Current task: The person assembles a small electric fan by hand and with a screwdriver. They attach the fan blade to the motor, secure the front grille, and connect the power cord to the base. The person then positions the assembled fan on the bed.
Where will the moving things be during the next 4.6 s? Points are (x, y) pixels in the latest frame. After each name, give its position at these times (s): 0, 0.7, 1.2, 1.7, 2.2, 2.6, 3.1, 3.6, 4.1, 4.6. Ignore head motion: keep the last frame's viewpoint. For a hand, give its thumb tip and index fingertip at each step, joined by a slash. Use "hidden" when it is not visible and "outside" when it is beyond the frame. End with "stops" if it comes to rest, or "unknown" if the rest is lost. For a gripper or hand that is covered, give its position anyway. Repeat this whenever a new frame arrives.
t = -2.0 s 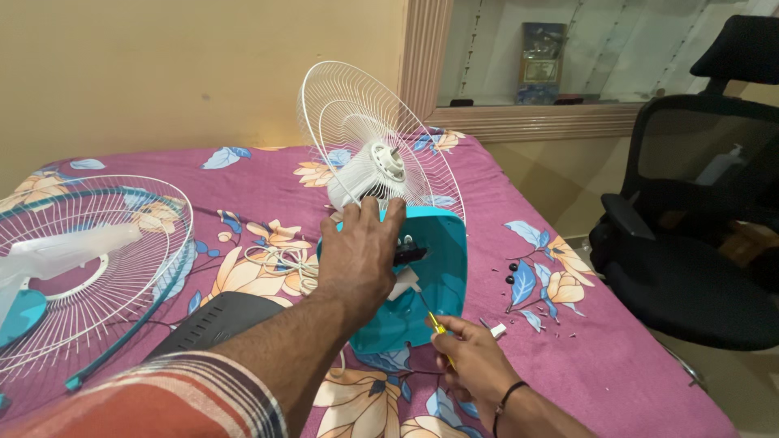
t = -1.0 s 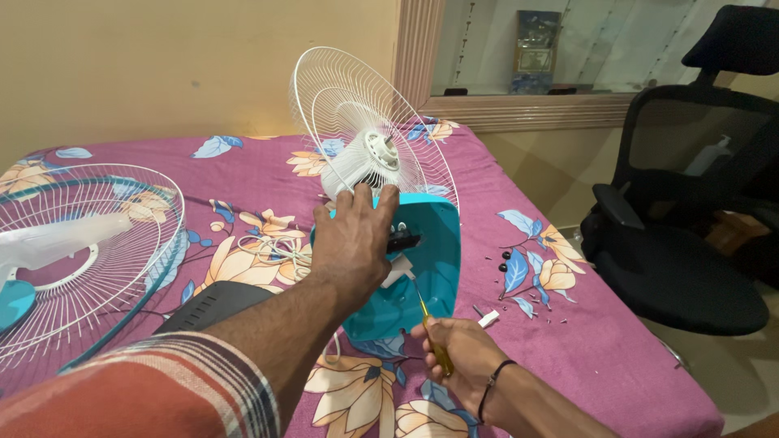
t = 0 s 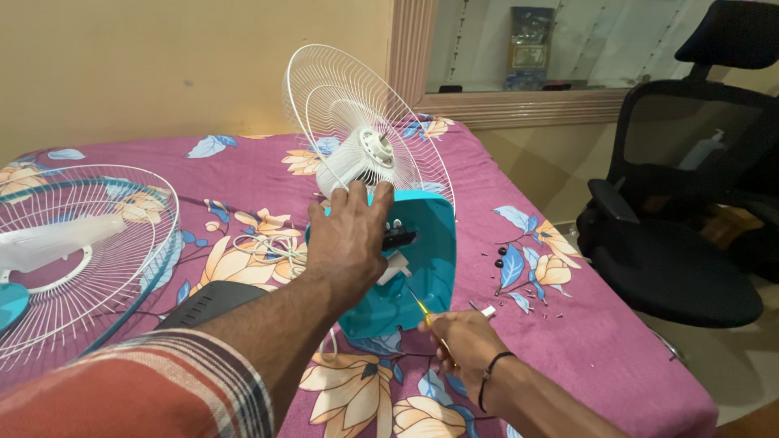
yellow-handled screwdriver: (430, 321) (430, 315) (430, 317) (436, 307) (422, 325) (417, 328) (432, 313) (428, 312) (432, 310) (424, 318)
right hand: (433, 327)/(426, 335) (438, 321)/(424, 330) (436, 316)/(425, 329) (434, 310)/(440, 304) (424, 322)/(409, 333) (414, 326)/(409, 332) (425, 330)/(433, 325) (421, 320)/(423, 319) (424, 325)/(439, 305) (419, 321)/(419, 332)

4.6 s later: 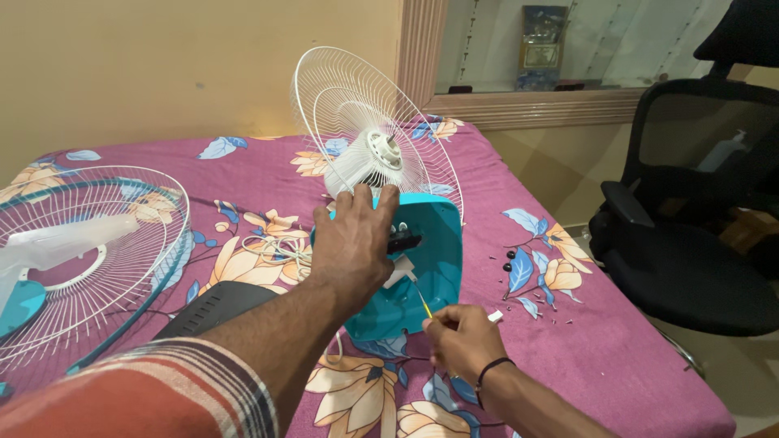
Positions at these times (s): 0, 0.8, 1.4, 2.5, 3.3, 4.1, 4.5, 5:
yellow-handled screwdriver: (431, 319) (470, 321) (526, 335) hidden (524, 338) stops
left hand: (384, 259)/(389, 193) (389, 262)/(390, 195) (397, 254)/(388, 187) (384, 256)/(392, 186) (396, 268)/(389, 188) (388, 272)/(402, 184) (401, 278)/(406, 181) (401, 272)/(400, 187)
right hand: (427, 321)/(427, 332) (471, 327)/(471, 325) (532, 350)/(532, 335) (423, 284)/(415, 290) (418, 293)/(418, 292) (418, 281)/(418, 287) (419, 280)/(416, 283) (411, 277)/(416, 284)

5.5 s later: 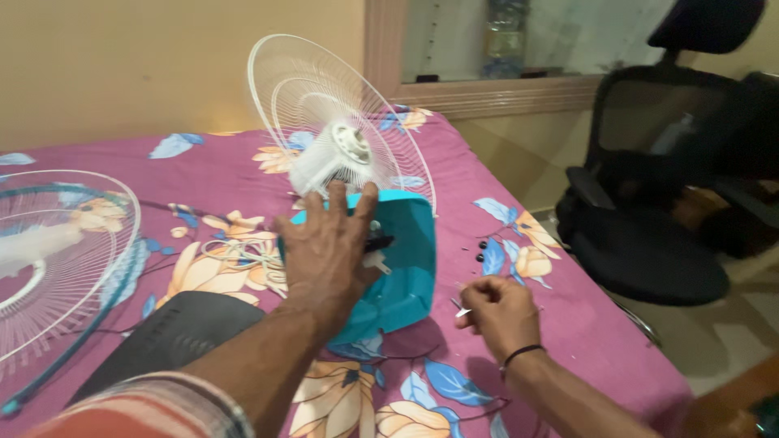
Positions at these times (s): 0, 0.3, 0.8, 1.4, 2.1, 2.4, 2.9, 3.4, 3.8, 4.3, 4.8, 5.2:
black switch assembly with white buttons: (376, 243) (376, 243) (376, 243) (376, 243) (376, 243) (382, 274) (374, 286) (397, 278) (357, 281) (294, 340) (303, 383) (306, 394)
small metal screw: (463, 292) (549, 299) (538, 302) (523, 312) hidden hidden hidden hidden hidden hidden hidden hidden
white power cord: (247, 258) (247, 258) (247, 258) (247, 258) (247, 258) (247, 258) (247, 258) (247, 258) (247, 258) (250, 298) stops
left hand: (376, 272)/(370, 186) (381, 270)/(367, 183) (392, 262)/(368, 185) (393, 262)/(370, 182) (392, 277)/(371, 173) (393, 279)/(370, 176) (382, 294)/(364, 184) (347, 326)/(264, 237) (340, 333)/(305, 298) (229, 373)/(230, 366) (262, 429)/(254, 404) (284, 409)/(276, 396)
right hand: (465, 290)/(461, 293) (555, 298)/(553, 300) (542, 305)/(542, 305) (534, 314)/(532, 311) (465, 278)/(455, 274) (396, 288)/(392, 279) (387, 271)/(374, 274) (415, 270)/(393, 273) (383, 267)/(367, 280) (332, 326)/(317, 334) (344, 365)/(326, 350) (364, 349)/(354, 337)

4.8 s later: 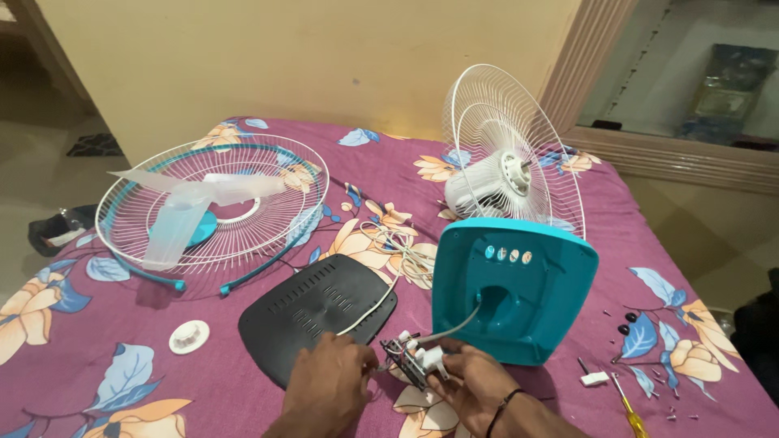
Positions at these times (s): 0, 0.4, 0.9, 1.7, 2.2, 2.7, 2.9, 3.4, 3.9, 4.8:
fan body with teal base and white rear grille: (512, 232) (512, 232) (512, 232) (524, 224) (532, 187) (500, 210) (505, 213) (511, 218) (518, 223) (465, 232)
black switch assembly with white buttons: (409, 363) (411, 372) (431, 356) stops
white power cord: (397, 270) (398, 267) (436, 269) stops
left hand: (375, 381)/(373, 359) (394, 374)/(389, 362) (435, 315)/(410, 276) (453, 234)/(447, 232) (470, 150)/(456, 162) (419, 218)/(415, 213) (423, 232)/(415, 225) (415, 320)/(415, 316) (581, 316)/(503, 247) (495, 267)/(419, 225)
right hand: (445, 364)/(432, 344) (470, 357)/(461, 343) (584, 308)/(569, 305) (566, 288)/(555, 283) (629, 281)/(617, 276) (635, 295)/(621, 293) (625, 298)/(611, 296) (618, 314)/(601, 315) (588, 310)/(577, 309) (576, 280)/(566, 289)

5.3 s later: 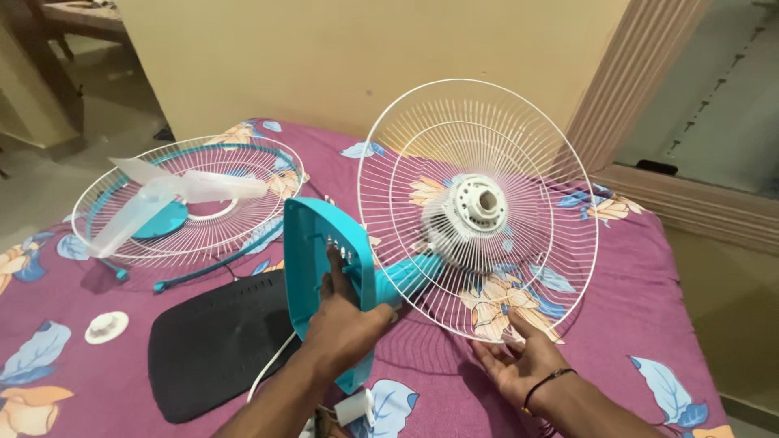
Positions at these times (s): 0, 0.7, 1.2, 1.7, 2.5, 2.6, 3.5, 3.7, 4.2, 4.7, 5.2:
fan body with teal base and white rear grille: (410, 265) (406, 249) (444, 234) (458, 238) (458, 243) (458, 249) (472, 258) (467, 262) (468, 247) stops
left hand: (393, 308)/(319, 244) (398, 281)/(336, 225) (435, 250)/(379, 189) (446, 253)/(398, 191) (419, 327)/(387, 275) (428, 329)/(395, 272) (445, 358)/(412, 285) (366, 342)/(349, 289) (234, 386)/(250, 356) (280, 351)/(287, 330) (399, 300)/(384, 278)
right hand: (512, 309)/(492, 330) (512, 261)/(498, 268) (555, 260)/(535, 261) (563, 257)/(546, 271) (556, 337)/(544, 340) (559, 341)/(544, 343) outside (606, 413)/(596, 421) outside outside (537, 399)/(545, 397)

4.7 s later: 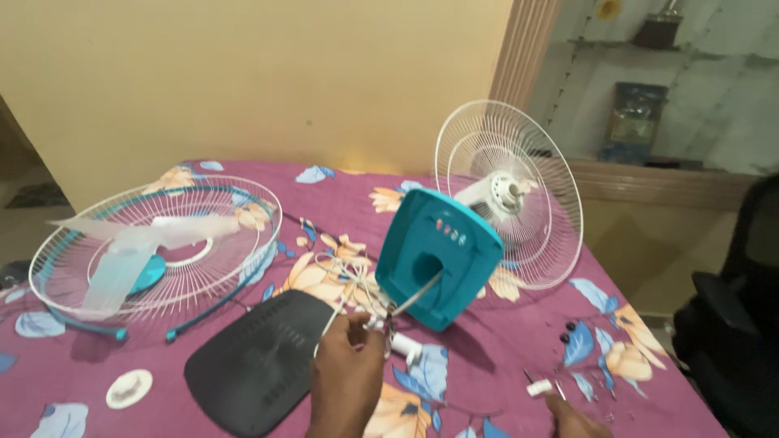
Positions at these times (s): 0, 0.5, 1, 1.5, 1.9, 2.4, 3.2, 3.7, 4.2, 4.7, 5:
left hand: (380, 325)/(368, 315) (435, 272)/(411, 263) (469, 215)/(435, 172) (437, 241)/(432, 192) (428, 234)/(424, 190) (418, 235)/(418, 203) (413, 217)/(420, 199) (421, 234)/(422, 208) (435, 240)/(428, 208) (430, 254)/(414, 207) (414, 260)/(389, 217)
right hand: (543, 381)/(542, 387) (523, 329)/(526, 327) (538, 269)/(545, 263) (518, 272)/(514, 296) (515, 261)/(506, 274) (501, 228)/(493, 236) (492, 217)/(487, 227) (518, 232)/(507, 237) (539, 241)/(533, 235) (518, 272)/(526, 257) (514, 296)/(520, 284)

